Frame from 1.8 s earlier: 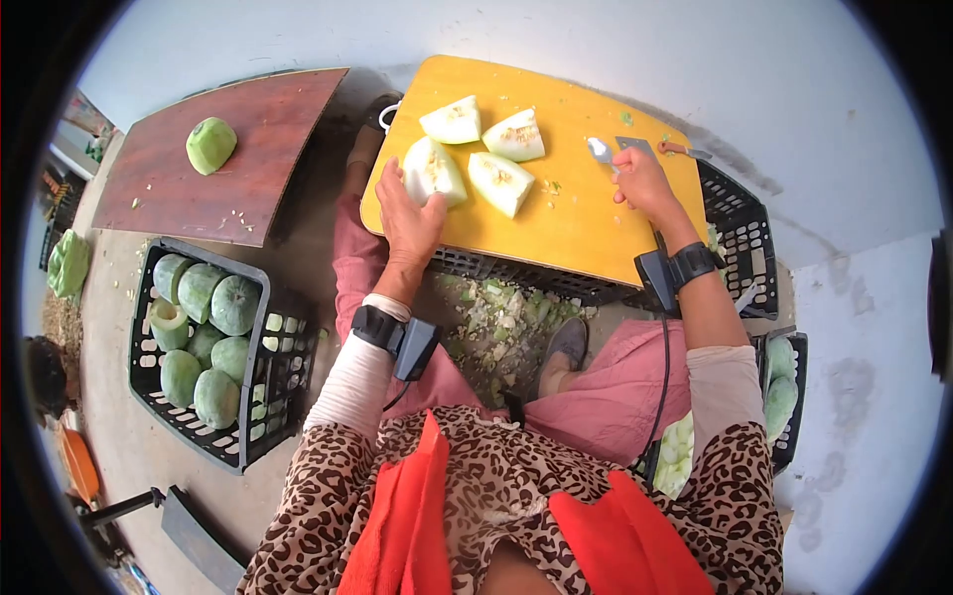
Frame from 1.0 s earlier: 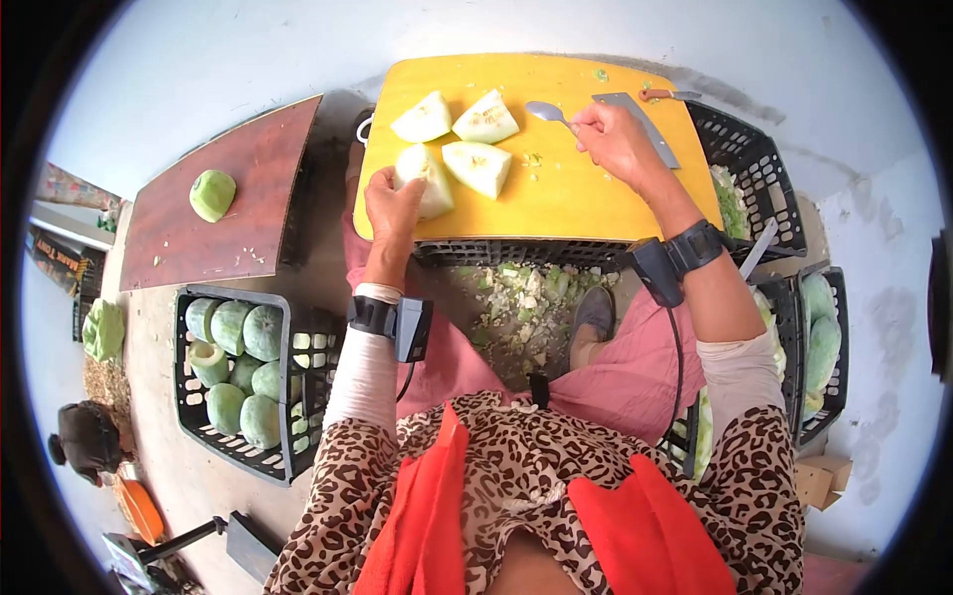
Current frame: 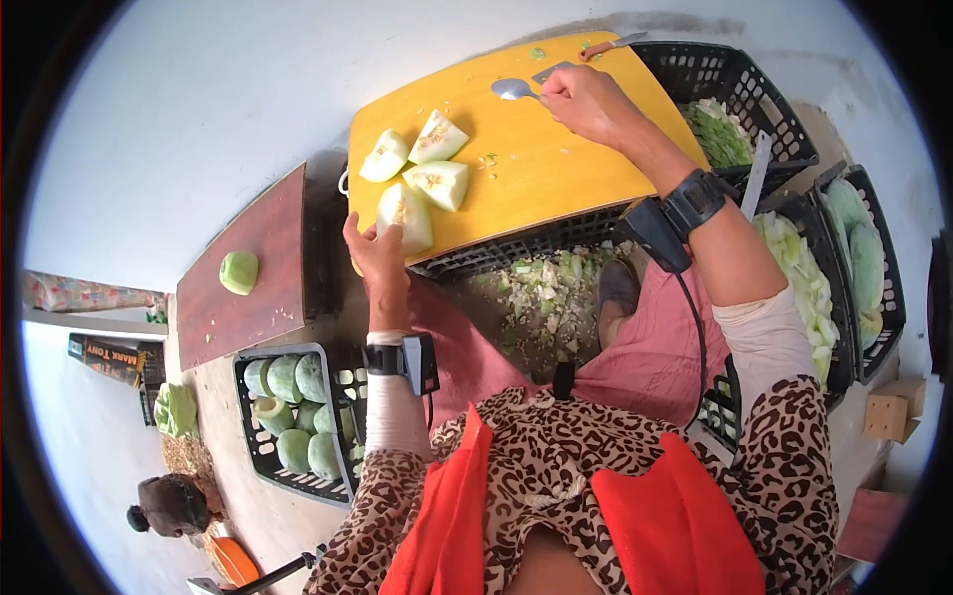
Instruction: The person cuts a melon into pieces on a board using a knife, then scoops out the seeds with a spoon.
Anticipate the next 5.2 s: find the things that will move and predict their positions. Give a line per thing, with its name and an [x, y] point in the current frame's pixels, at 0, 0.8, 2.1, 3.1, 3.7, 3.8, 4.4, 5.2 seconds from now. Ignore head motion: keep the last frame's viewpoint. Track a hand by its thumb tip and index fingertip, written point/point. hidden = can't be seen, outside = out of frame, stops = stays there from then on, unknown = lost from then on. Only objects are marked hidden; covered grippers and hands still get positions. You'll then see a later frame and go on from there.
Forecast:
metal spoon: [523, 92] [531, 132] [521, 184] [536, 150] [531, 160] [532, 156] [531, 156] [534, 146]
peeled melon quarter: [405, 217] [519, 178] [518, 181] [516, 182] [519, 180] [519, 181] [519, 182] [520, 173]
left hand: [398, 226]/[358, 211] [543, 208]/[486, 159] [538, 213]/[483, 165] [533, 207]/[483, 165] [535, 206]/[482, 169] [535, 207]/[483, 170] [535, 209]/[489, 173] [540, 198]/[493, 166]
right hand: [545, 99]/[554, 101] [554, 137]/[564, 137] [542, 183]/[549, 183] [558, 154]/[559, 150] [553, 167]/[559, 163] [555, 163]/[564, 162] [565, 171]/[563, 164] [559, 155]/[562, 153]

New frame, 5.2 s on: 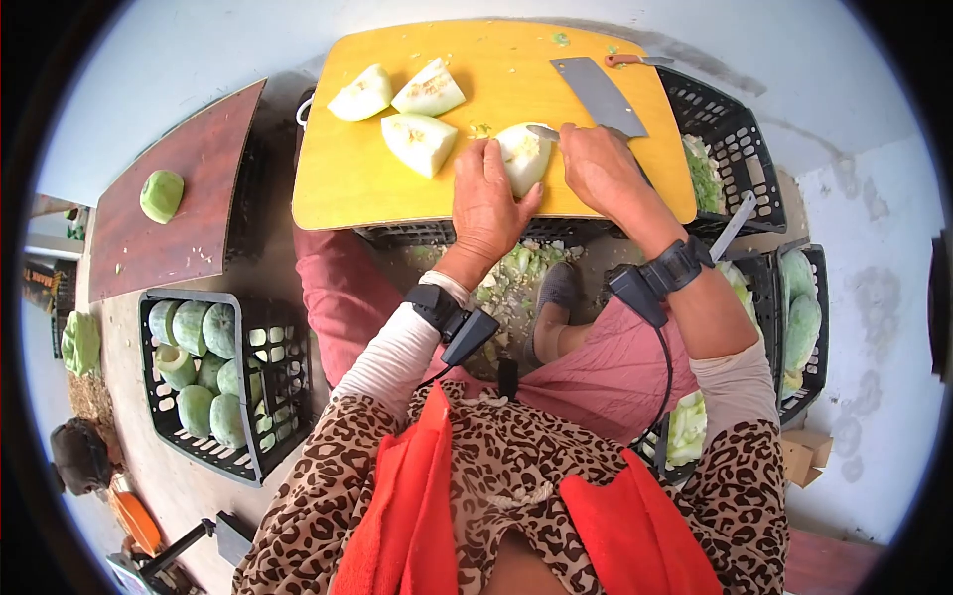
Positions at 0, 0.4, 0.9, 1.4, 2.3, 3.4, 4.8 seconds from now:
metal spoon: [548, 134] [541, 132] [542, 133] [544, 134] [543, 145] [534, 152] [537, 168]
right hand: [573, 153]/[574, 151] [565, 148]/[564, 146] [552, 136]/[565, 148] [555, 139]/[559, 155] [552, 154]/[547, 167] [543, 163]/[537, 176] [538, 172]/[537, 189]

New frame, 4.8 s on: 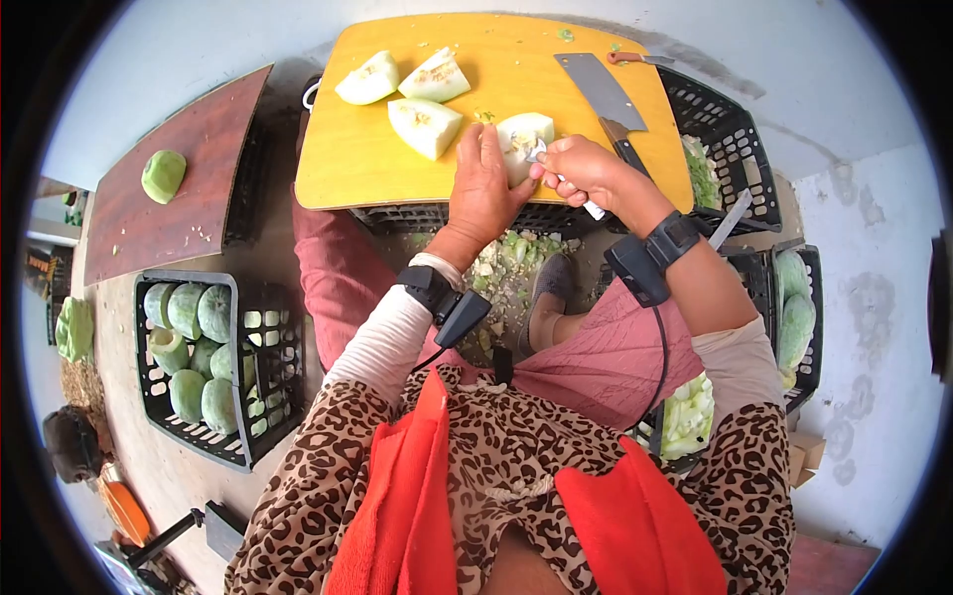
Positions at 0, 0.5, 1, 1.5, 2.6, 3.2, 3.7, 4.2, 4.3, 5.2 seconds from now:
right hand: [540, 159]/[538, 175] [539, 156]/[535, 175] [537, 160]/[534, 178] [534, 166]/[528, 178] [529, 170]/[525, 179] [528, 169]/[521, 182] [540, 166]/[536, 179] [536, 174]/[531, 188] [534, 172]/[528, 188] [526, 179]/[521, 186]

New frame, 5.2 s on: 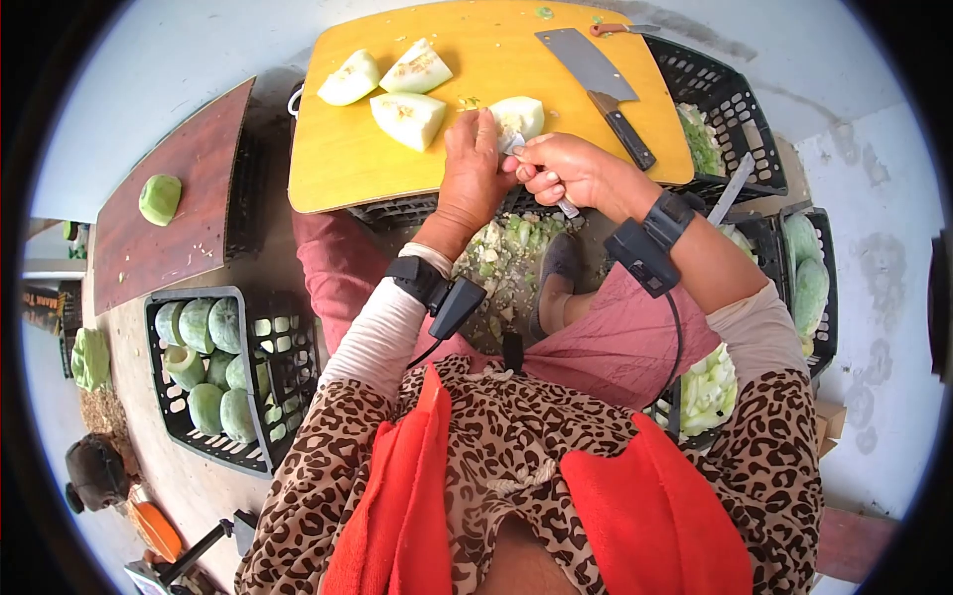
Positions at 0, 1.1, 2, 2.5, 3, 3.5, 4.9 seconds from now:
metal spoon: [515, 147] [509, 152] [508, 152] [510, 153] [500, 156] [538, 88] [570, 48]
peeled melon quarter: [515, 122] [510, 123] [511, 124] [511, 125] [506, 126] [506, 133] [348, 139]
clump of melon seeds and pulp: hidden hidden hidden hidden [495, 137] [521, 64] [560, 28]
left hand: [513, 168]/[488, 111] [507, 166]/[471, 110] [508, 168]/[479, 114] [508, 168]/[479, 115] [501, 165]/[463, 103] [511, 154]/[470, 112] [332, 148]/[321, 148]
right hand: [515, 159]/[511, 167] [514, 162]/[509, 176] [514, 162]/[509, 175] [513, 163]/[509, 178] [503, 163]/[499, 179] [533, 87]/[524, 103] [561, 52]/[561, 66]

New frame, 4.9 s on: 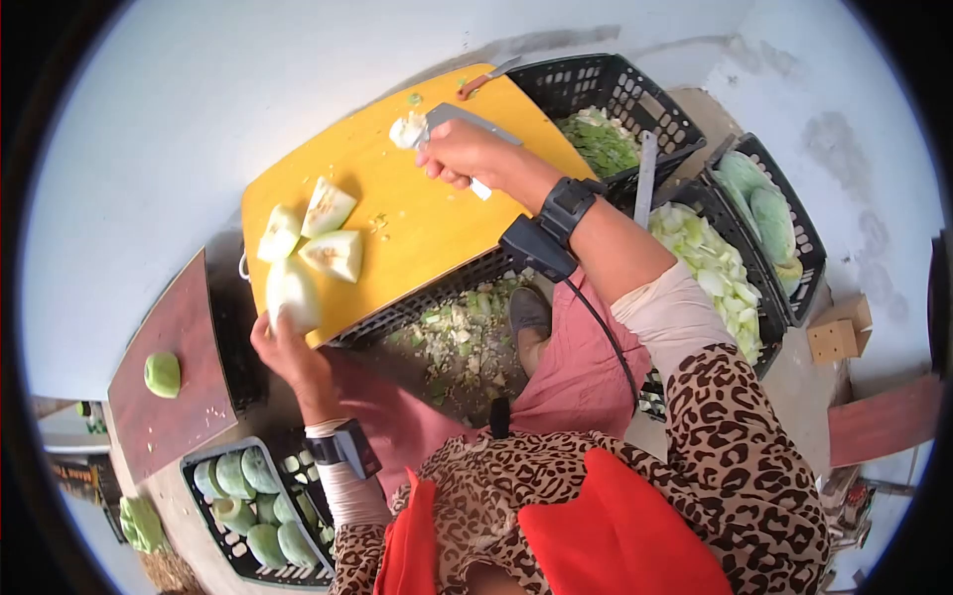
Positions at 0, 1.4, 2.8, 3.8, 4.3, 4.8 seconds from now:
metal spoon: [423, 144] [422, 174] [415, 196] [408, 215] [407, 206] [409, 204]
peeled melon quarter: [335, 254] [335, 255] [404, 232] stops
left hand: [281, 309]/[274, 309] [339, 248]/[303, 253] [422, 260]/[380, 229] stops
right hand: [417, 152]/[424, 164] [435, 181]/[454, 190] [432, 203]/[440, 201] [436, 222]/[437, 220] [430, 213]/[433, 211] [418, 208]/[435, 212]

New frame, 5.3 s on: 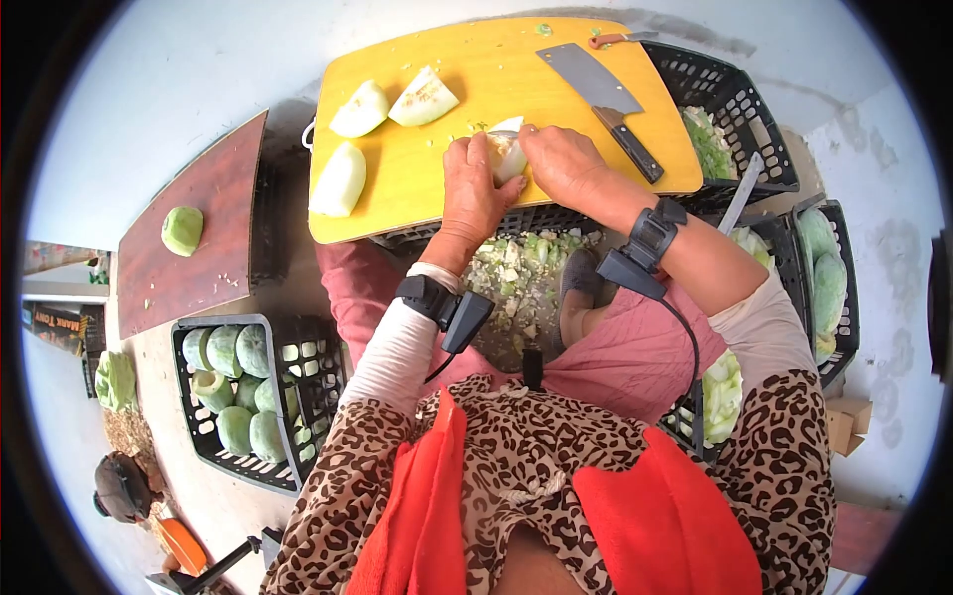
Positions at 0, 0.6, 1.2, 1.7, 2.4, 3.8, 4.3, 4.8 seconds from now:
metal spoon: [508, 134] [533, 119] [519, 124] [518, 122] [523, 127] [523, 140] [521, 142] [522, 149]
right hand: [534, 155]/[536, 153] [547, 130]/[559, 129] [547, 140]/[546, 132] [544, 135]/[545, 129] [534, 130]/[543, 133] [529, 150]/[535, 163] [542, 153]/[545, 153] [529, 155]/[537, 158]

